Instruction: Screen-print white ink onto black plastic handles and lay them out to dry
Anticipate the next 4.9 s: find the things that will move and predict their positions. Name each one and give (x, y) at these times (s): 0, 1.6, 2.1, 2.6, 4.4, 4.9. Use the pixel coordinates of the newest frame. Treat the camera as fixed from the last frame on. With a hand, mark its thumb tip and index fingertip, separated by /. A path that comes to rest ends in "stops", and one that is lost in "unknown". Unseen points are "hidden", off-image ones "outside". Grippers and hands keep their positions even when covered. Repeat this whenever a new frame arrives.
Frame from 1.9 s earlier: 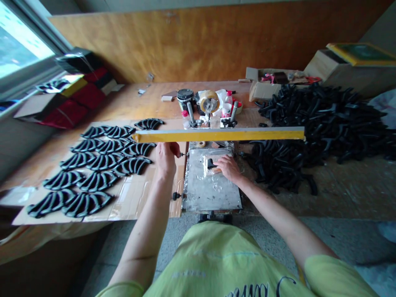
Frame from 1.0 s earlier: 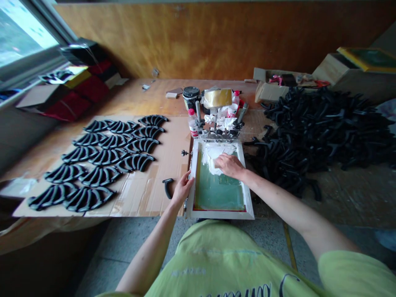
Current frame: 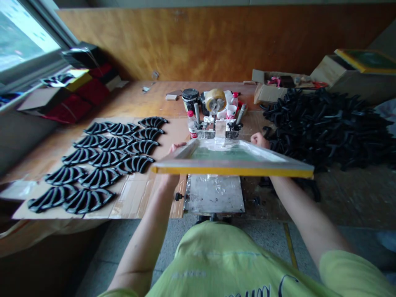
screen printing frame: (226, 157) (226, 150) (219, 179) (219, 180) (231, 141) (228, 152)
small wooden squeegee: (220, 130) (220, 130) (221, 144) (218, 161) (220, 127) (220, 127)
black plastic handle: hidden hidden hidden hidden (235, 166) (219, 167)
left hand: (174, 145)/(184, 147) (174, 140)/(187, 145) (194, 178)/(191, 170) (193, 177)/(190, 170) unknown
right hand: (248, 139)/(245, 139) (224, 170)/(222, 165) (221, 147)/(218, 143) (219, 166)/(218, 168) (236, 171)/(233, 167) (223, 169)/(222, 163)

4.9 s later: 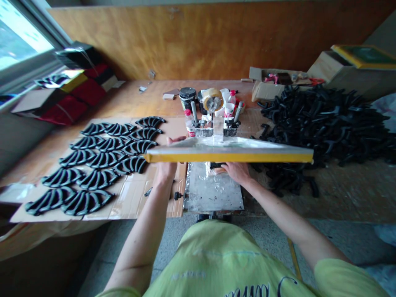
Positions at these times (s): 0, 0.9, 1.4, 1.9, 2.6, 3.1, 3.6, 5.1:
screen printing frame: (226, 150) (218, 177) (219, 178) (230, 143) (227, 142) (227, 142) (222, 173) hidden
small wooden squeegee: (218, 126) (215, 165) (213, 142) (214, 124) stops
black plastic handle: (217, 165) hidden hidden (219, 164) (144, 207) (146, 202) (147, 197) (147, 197)
black plastic handle: hidden hidden hidden hidden (250, 157) (223, 164) hidden hidden
left hand: (171, 140)/(186, 145) (191, 175)/(191, 170) (187, 171)/(187, 166) (184, 145)/(193, 147) (147, 204)/(150, 212) (155, 158)/(161, 163) (179, 156)/(188, 159) unknown
right hand: (222, 167)/(220, 161) (218, 167)/(217, 169) (215, 149)/(210, 138) (227, 163)/(226, 157) (255, 166)/(252, 162) (228, 166)/(223, 162) (241, 152)/(236, 153) (241, 136)/(241, 135)

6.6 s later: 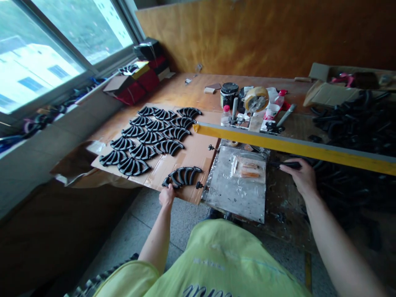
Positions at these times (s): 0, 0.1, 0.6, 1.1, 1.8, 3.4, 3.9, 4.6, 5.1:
screen printing frame: (291, 146) (291, 146) (291, 146) (291, 146) (291, 146) (248, 175) (241, 182) stops
small wooden squeegee: (256, 122) (256, 122) (256, 122) (256, 122) (256, 122) (256, 122) (254, 148) (246, 162) (243, 168)
black plastic handle: hidden (268, 166) (246, 168) (247, 167) (247, 167) hidden hidden hidden hidden
bunch of black plastic handles: hidden hidden hidden (179, 175) (179, 173) (163, 164) stops
left hand: (170, 185)/(174, 191) (170, 184)/(174, 191) (176, 184)/(171, 182) (185, 180)/(184, 177) (189, 184)/(184, 177) (211, 147)/(217, 152) (217, 169)/(215, 164) stops

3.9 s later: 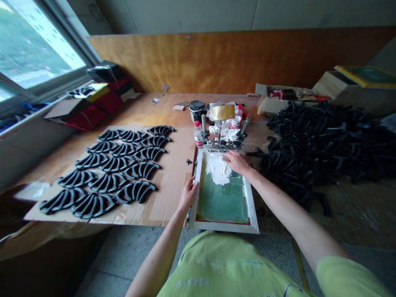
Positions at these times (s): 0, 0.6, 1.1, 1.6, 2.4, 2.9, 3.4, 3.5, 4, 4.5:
screen printing frame: (223, 189) (224, 190) (224, 190) (224, 190) (227, 154) (227, 154) (237, 151) (237, 156) (224, 188) (224, 189)
small wooden squeegee: (226, 157) (222, 170) (221, 176) (227, 136) (227, 136) (227, 136) (227, 136) (227, 136) (227, 136) (224, 174)
black plastic handle: hidden hidden hidden hidden (200, 182) (181, 188) stops
black plastic handle: hidden hidden hidden hidden hidden (278, 169) (224, 174) (224, 174) hidden hidden
left hand: (198, 182)/(196, 178) (198, 183)/(196, 178) (198, 182)/(197, 178) (192, 176)/(194, 173) (199, 183)/(200, 194) (179, 188)/(177, 194) (182, 143)/(193, 147) (184, 146)/(194, 148) (199, 186)/(195, 178) (197, 187)/(196, 181)
right hand: (228, 160)/(226, 160) (227, 173)/(223, 173) (226, 178)/(220, 178) (231, 147)/(230, 135) (232, 185)/(228, 185) (276, 175)/(272, 173) (226, 179)/(221, 176) (226, 180)/(221, 176) (231, 154)/(229, 144) (226, 177)/(225, 179)

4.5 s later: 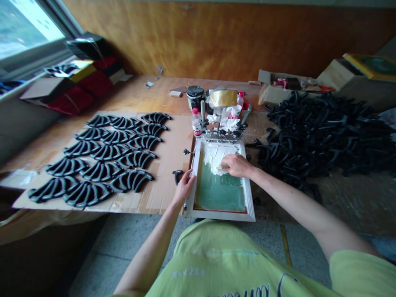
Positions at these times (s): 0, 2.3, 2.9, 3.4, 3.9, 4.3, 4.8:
screen printing frame: (222, 179) (246, 142) (246, 142) (245, 141) (223, 180) stops
small wooden squeegee: (223, 164) (225, 123) (225, 123) (225, 123) (225, 123) (220, 161) (220, 165)
black plastic handle: hidden (249, 162) (254, 157) (220, 165) hidden hidden hidden
left hand: (195, 177)/(193, 171) (174, 165)/(173, 171) (158, 158)/(160, 165) (174, 135)/(181, 142) (192, 170)/(193, 166) (195, 177)/(192, 170) (196, 176)/(193, 170)
right hand: (224, 168)/(223, 169) (250, 165)/(251, 159) (252, 159)/(253, 153) (218, 173)/(218, 161) (243, 147)/(245, 135) (224, 162)/(222, 162) (220, 166)/(218, 164)

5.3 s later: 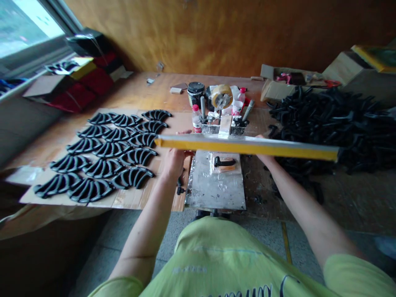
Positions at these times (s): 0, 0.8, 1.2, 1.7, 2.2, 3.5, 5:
screen printing frame: (213, 161) (199, 138) (199, 138) (199, 138) (199, 138) (226, 175) (234, 153)
black plastic handle: (225, 163) (223, 163) (214, 169) (157, 191) (158, 182) (165, 176) hidden
black plastic handle: hidden hidden hidden (297, 186) (304, 177) hidden hidden
right hand: (249, 141)/(248, 139) (229, 165)/(226, 162) (224, 180)/(219, 177) (298, 185)/(299, 184) (292, 175)/(305, 172) (252, 147)/(251, 145) (252, 139)/(250, 140)

